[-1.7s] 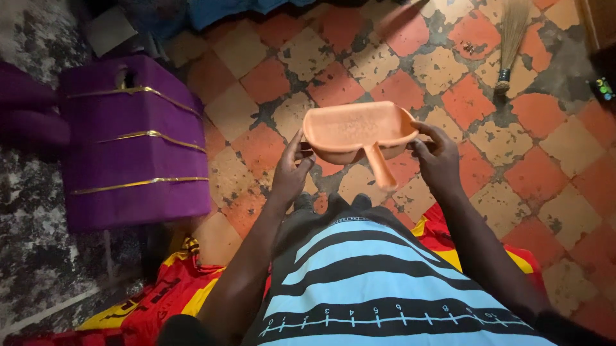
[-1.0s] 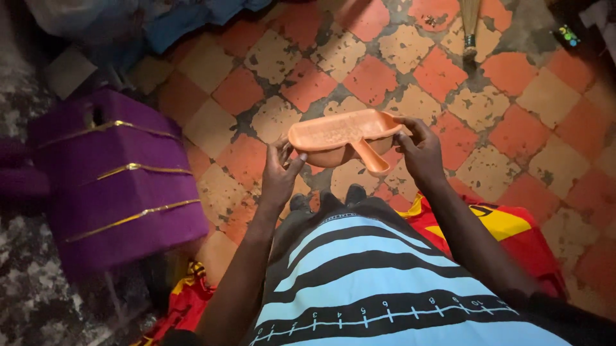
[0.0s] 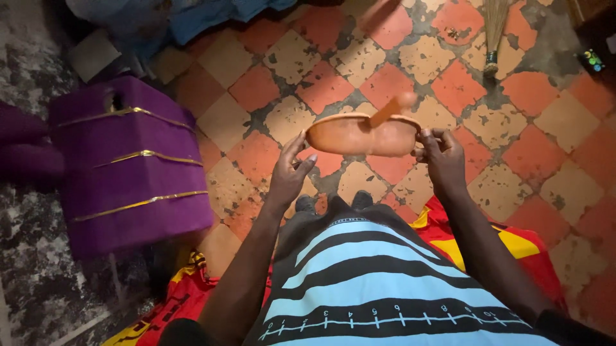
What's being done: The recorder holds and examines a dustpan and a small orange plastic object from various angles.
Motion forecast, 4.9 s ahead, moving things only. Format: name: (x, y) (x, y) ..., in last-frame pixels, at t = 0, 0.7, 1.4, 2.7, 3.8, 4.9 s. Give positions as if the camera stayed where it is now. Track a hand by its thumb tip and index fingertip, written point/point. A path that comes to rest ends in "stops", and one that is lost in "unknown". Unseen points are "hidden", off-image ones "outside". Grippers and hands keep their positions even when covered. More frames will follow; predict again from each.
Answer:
orange plastic dustpan: (364, 136) (358, 137) (358, 144) (351, 152) (344, 154) (355, 139)
left hand: (314, 156)/(303, 132) (319, 160)/(302, 139) (315, 160)/(301, 151) (294, 152)/(300, 158) (285, 148)/(289, 157) (287, 146)/(297, 147)
right hand: (428, 133)/(422, 134) (416, 137)/(414, 130) (411, 139)/(408, 131) (404, 143)/(403, 135) (393, 145)/(394, 137) (426, 131)/(406, 146)

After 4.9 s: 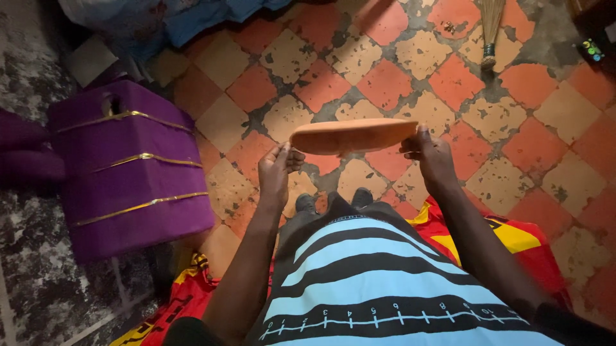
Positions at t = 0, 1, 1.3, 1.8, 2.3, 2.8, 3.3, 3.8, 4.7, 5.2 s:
orange plastic dustpan: (354, 136) (353, 127) (353, 121) (353, 120) (352, 126) (355, 123) (354, 124) (348, 127) (344, 140) (349, 135)
left hand: (286, 144)/(296, 145) (291, 145)/(297, 141) (297, 144)/(300, 136) (299, 147)/(294, 128) (298, 144)/(299, 129) (297, 142)/(301, 128) (303, 147)/(299, 128) (294, 142)/(291, 127) (294, 134)/(292, 125) (294, 128)/(291, 114)
right hand: (426, 126)/(406, 141) (406, 141)/(399, 140) (401, 144)/(400, 137) (400, 144)/(398, 139) (402, 141)/(414, 119) (405, 139)/(408, 123) (406, 139)/(409, 123) (407, 148)/(402, 135) (397, 141)/(395, 135) (407, 138)/(403, 136)

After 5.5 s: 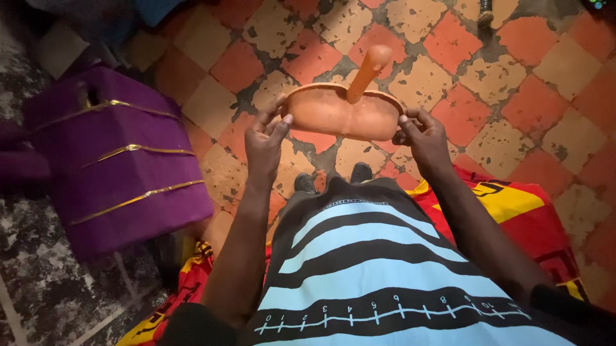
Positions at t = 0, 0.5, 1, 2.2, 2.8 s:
orange plastic dustpan: (345, 112) (348, 118) (342, 123) (343, 131) (345, 130)
left hand: (289, 118)/(282, 97) (290, 123)/(288, 105) (291, 127)/(287, 110) (295, 126)/(289, 109) (296, 124)/(290, 107)

